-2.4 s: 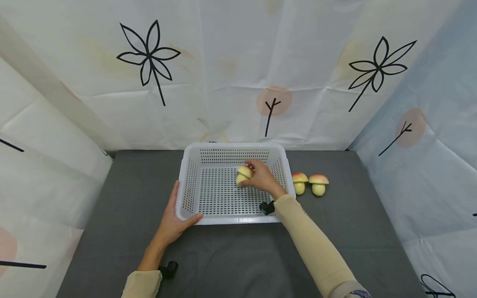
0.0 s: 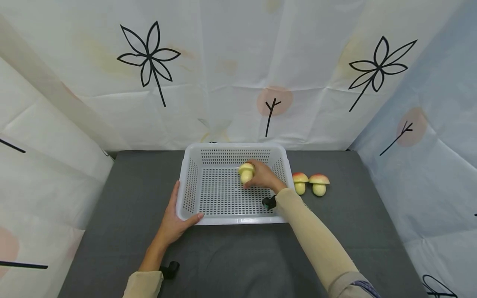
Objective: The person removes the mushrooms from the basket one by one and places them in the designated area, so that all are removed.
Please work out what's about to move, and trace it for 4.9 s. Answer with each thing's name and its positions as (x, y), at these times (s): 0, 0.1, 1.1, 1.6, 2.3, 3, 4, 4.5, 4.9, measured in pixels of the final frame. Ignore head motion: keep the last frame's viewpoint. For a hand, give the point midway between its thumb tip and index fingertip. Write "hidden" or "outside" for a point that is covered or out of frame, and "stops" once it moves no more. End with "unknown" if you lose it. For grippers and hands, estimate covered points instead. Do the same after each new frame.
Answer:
yellow toy mushroom with reddish cap: (247, 173) (247, 172) (260, 170) (278, 169) (302, 167) (324, 167) (341, 179) (337, 184) (337, 185)
right hand: (243, 175) (243, 174) (257, 172) (275, 171) (300, 167) (321, 168) (338, 179) (335, 186) (335, 187)

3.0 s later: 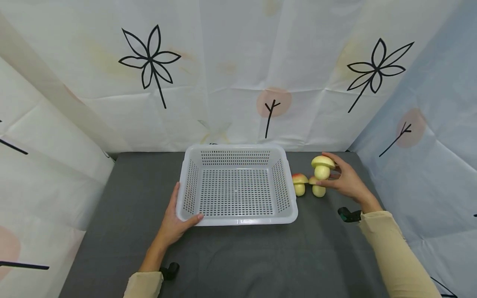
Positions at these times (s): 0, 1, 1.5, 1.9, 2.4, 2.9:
yellow toy mushroom with reddish cap: (323, 167) (340, 179) (337, 185) stops
right hand: (320, 168) (338, 180) (335, 187) stops

